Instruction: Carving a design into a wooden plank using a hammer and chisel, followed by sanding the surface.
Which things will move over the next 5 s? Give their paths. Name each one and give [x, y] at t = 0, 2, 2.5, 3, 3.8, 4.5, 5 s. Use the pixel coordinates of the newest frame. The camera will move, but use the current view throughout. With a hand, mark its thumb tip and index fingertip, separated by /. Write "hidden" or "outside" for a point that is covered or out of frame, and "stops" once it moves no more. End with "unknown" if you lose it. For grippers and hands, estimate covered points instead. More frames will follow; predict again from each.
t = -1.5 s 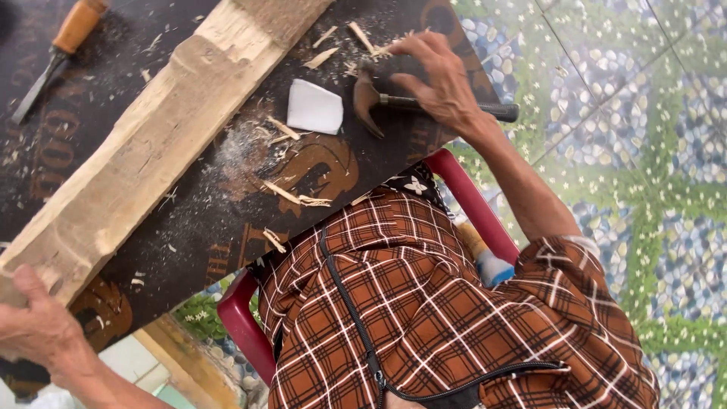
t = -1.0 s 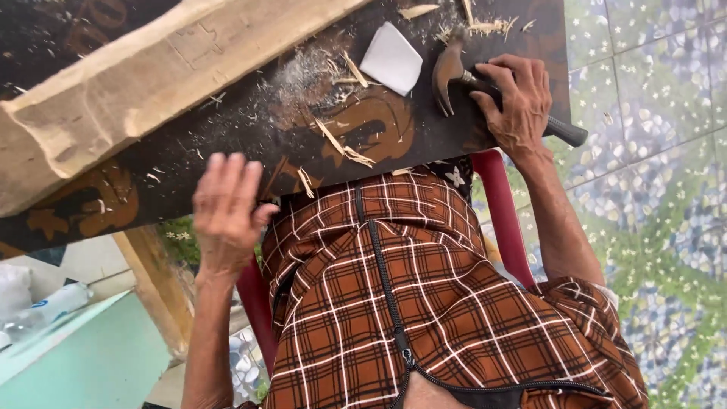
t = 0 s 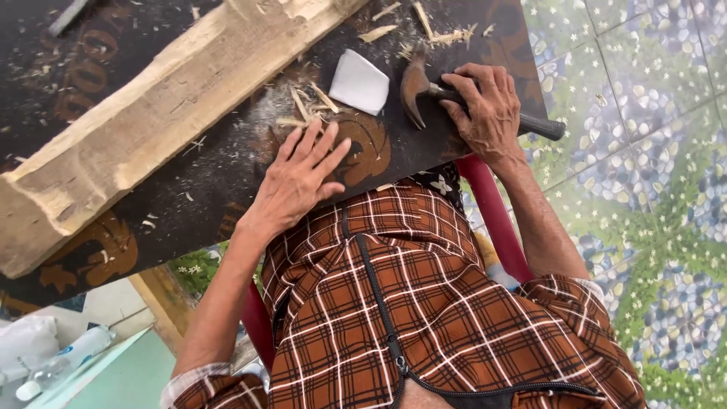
long carved wooden plank: [204, 74] [229, 70] [227, 58] [272, 18] [270, 36] [275, 14] [275, 14]
right hand: [443, 98]/[450, 75] [399, 7]/outside outside unknown

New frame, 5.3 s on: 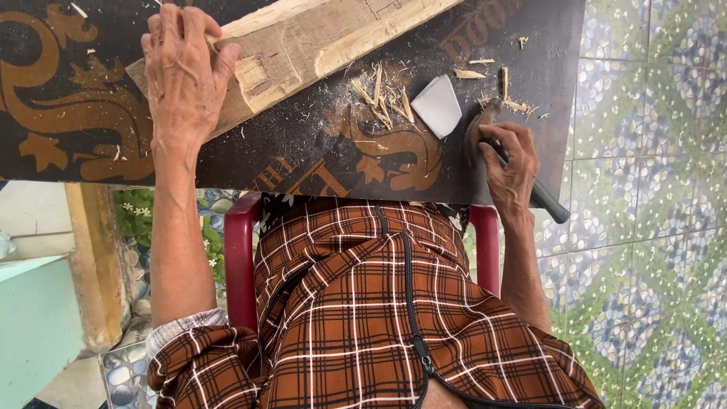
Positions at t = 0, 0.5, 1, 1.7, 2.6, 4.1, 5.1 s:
left hand: [231, 44]/[210, 35] [210, 31]/[205, 30] [193, 22]/[198, 25] [209, 44]/[208, 29] outside outside outside

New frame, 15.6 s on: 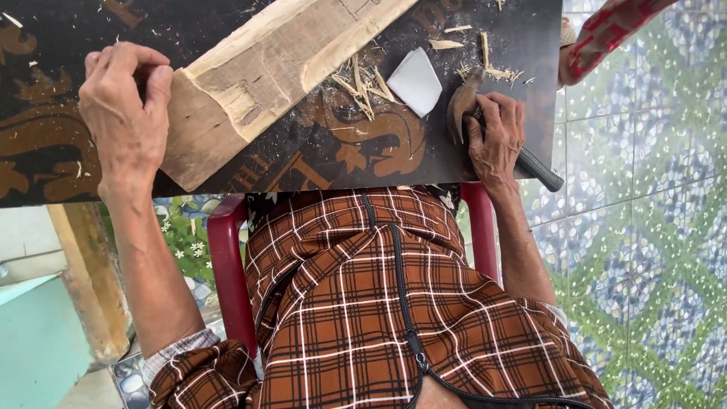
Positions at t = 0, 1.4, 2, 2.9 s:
long carved wooden plank: [335, 23] outside outside outside
folded white sandpaper: [415, 82] [416, 90] [393, 67] [351, 130]
pile of wood chips: [361, 86] [361, 86] [458, 55] [453, 66]
left hand: [159, 66]/[159, 65] [220, 167]/[151, 90] [193, 149]/[130, 69] [208, 159]/[146, 80]
right hand: [469, 116]/[479, 97] [426, 92]/[439, 79] [390, 65]/[396, 83] [366, 123]/[366, 110]

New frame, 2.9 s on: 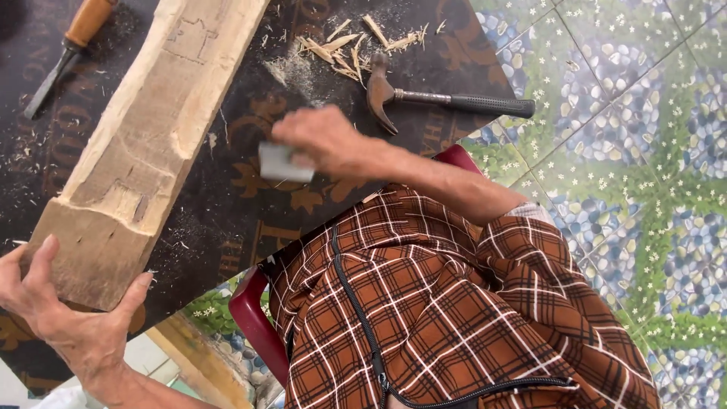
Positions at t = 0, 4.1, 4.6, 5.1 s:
long carved wooden plank: [187, 57] [201, 71] [197, 64] [217, 37]
folded white sandpaper: [285, 162] hidden hidden outside
left hand: [152, 267]/[57, 242] [178, 264]/[108, 245] [180, 263]/[107, 244] [191, 244]/[118, 222]

